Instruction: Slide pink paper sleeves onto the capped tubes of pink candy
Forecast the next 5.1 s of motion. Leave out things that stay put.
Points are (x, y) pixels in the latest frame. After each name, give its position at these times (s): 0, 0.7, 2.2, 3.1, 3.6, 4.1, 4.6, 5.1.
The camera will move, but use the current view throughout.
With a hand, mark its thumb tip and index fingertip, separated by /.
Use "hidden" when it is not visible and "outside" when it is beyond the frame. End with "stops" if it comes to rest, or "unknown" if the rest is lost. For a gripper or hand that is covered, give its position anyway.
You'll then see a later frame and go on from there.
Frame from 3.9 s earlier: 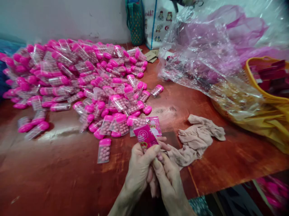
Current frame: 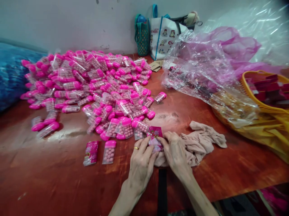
pink printed sleeve: (155, 142) (151, 148) (125, 152) (101, 158) (92, 156) (102, 158) (101, 150) (103, 151)
clear candy tube with pink cap: (140, 125) (140, 125) (140, 125) (140, 124) (125, 158) (125, 161) (129, 155) (129, 159)
left hand: (153, 151)/(156, 146) (146, 145)/(148, 146) (130, 148)/(123, 145) (95, 146)/(98, 147) (89, 146)/(92, 147) (98, 145)/(101, 146) (102, 144)/(103, 144) (115, 147)/(106, 141)

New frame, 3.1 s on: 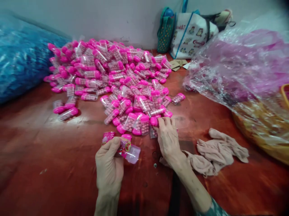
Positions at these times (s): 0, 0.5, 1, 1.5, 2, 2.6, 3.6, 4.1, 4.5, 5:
pink printed sleeve: (128, 151) (123, 147) (132, 151) (130, 144) (131, 145) (136, 139) (137, 140) (142, 139) stops
clear candy tube with pink cap: (158, 122) (147, 154) (146, 157) (149, 152) (148, 156) (151, 150) (151, 151) (156, 154) (153, 151) (156, 153)
left hand: (118, 137)/(119, 139) (113, 136)/(114, 137) (121, 137)/(123, 138) (125, 137)/(124, 136) (136, 141)/(127, 133) (141, 141)/(140, 141) (143, 144)/(143, 146) (148, 147)/(149, 144) (141, 144)/(143, 143) (145, 146)/(145, 145)
right hand: (158, 126)/(156, 125) (140, 161)/(147, 150) (142, 163)/(144, 151) (144, 157)/(149, 145) (144, 162)/(146, 143) (145, 156)/(149, 137) (151, 156)/(150, 141) (153, 156)/(155, 142) (153, 153)/(152, 140) (152, 156)/(156, 140)

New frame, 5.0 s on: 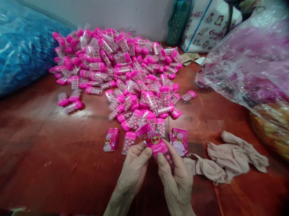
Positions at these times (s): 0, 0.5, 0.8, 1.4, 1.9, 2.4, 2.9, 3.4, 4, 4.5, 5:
pink printed sleeve: (152, 138) (150, 133) (153, 133) (152, 135) (147, 139) (149, 139) (154, 136) (141, 137) (136, 140) (148, 133) (150, 136)
clear candy tube with pink cap: (164, 155) (160, 154) (162, 153) (161, 151) (160, 152) (161, 152) (164, 152) (155, 152) (150, 156) (155, 150) (158, 153)
left hand: (154, 147)/(153, 146) (149, 145)/(152, 140) (151, 149)/(151, 145) (152, 148)/(151, 145) (149, 151)/(147, 150) (151, 152)/(149, 152) (154, 146)/(153, 146) (152, 145)/(150, 142) (150, 145)/(153, 144) (149, 143)/(159, 141) (153, 145)/(162, 142)
right hand: (160, 158)/(164, 141) (161, 148)/(155, 143) (163, 147)/(157, 147) (160, 151)/(159, 139) (156, 156)/(158, 138) (158, 157)/(158, 139) (161, 154)/(162, 140) (153, 157)/(153, 168) (147, 159)/(145, 169) (153, 152)/(151, 165) (157, 155)/(151, 159)

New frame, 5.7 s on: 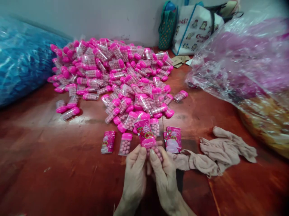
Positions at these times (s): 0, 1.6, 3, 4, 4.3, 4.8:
pink printed sleeve: (145, 134) (171, 138) (155, 132) (158, 132) (159, 133) (152, 130)
clear candy tube with pink cap: (152, 149) (176, 166) (158, 152) (160, 152) (161, 152) (155, 148)
left hand: (148, 145)/(154, 142) (177, 153)/(179, 154) (164, 153)/(161, 156) (164, 153)/(164, 154) (165, 154)/(165, 154) (160, 149)/(159, 149)

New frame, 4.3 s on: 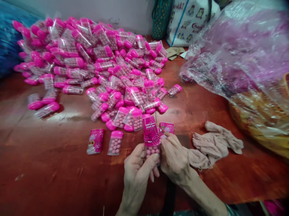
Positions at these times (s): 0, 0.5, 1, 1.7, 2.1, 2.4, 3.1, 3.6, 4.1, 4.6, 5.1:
pink printed sleeve: (151, 131) (143, 128) (148, 130) (148, 129) (144, 130) (148, 129) (145, 129) (156, 136) (157, 146) (149, 144) (140, 140)
clear candy tube with pink cap: (153, 151) (146, 148) (150, 151) (150, 149) (147, 150) (148, 150) (145, 147) (150, 150) (155, 164) (155, 159) (147, 151)
left hand: (158, 153)/(157, 153) (151, 149)/(151, 149) (153, 152)/(151, 154) (154, 150)/(153, 152) (151, 150)/(151, 156) (151, 149)/(152, 156) (148, 147)/(145, 146) (155, 155)/(150, 155) (148, 149)/(146, 144) (151, 144)/(150, 146) (141, 142)/(144, 143)
right hand: (160, 150)/(156, 141) (160, 150)/(156, 141) (161, 149)/(155, 137) (163, 147)/(159, 154) (161, 146)/(155, 146) (163, 145)/(158, 152) (156, 147)/(156, 156) (151, 143)/(151, 145) (157, 163)/(151, 157) (157, 166)/(151, 162) (149, 158)/(144, 157)

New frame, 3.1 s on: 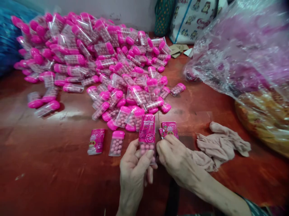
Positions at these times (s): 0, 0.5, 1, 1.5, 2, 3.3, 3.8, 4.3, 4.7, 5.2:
pink printed sleeve: (148, 129) (159, 137) (161, 148) (152, 145) (143, 141) (146, 145) (145, 142) (141, 142) (144, 145) (140, 141)
clear candy tube with pink cap: (148, 149) (154, 152) (158, 167) (158, 162) (150, 153) (158, 163) (157, 159) (153, 158) (155, 160) (152, 158)
left hand: (151, 149)/(148, 148) (159, 157)/(153, 156) (152, 151)/(149, 146) (155, 146)/(154, 148) (144, 144)/(147, 145) (160, 154)/(168, 152) (148, 148)/(156, 143) (147, 145)/(156, 142) (151, 150)/(161, 147) (149, 149)/(157, 144)
right hand: (160, 148)/(159, 158) (155, 145)/(154, 147) (161, 166)/(154, 160) (161, 169)/(153, 164) (152, 160)/(147, 159) (159, 180)/(161, 156) (160, 173)/(161, 152) (156, 174)/(157, 153) (158, 174)/(160, 154) (154, 173)/(155, 152)

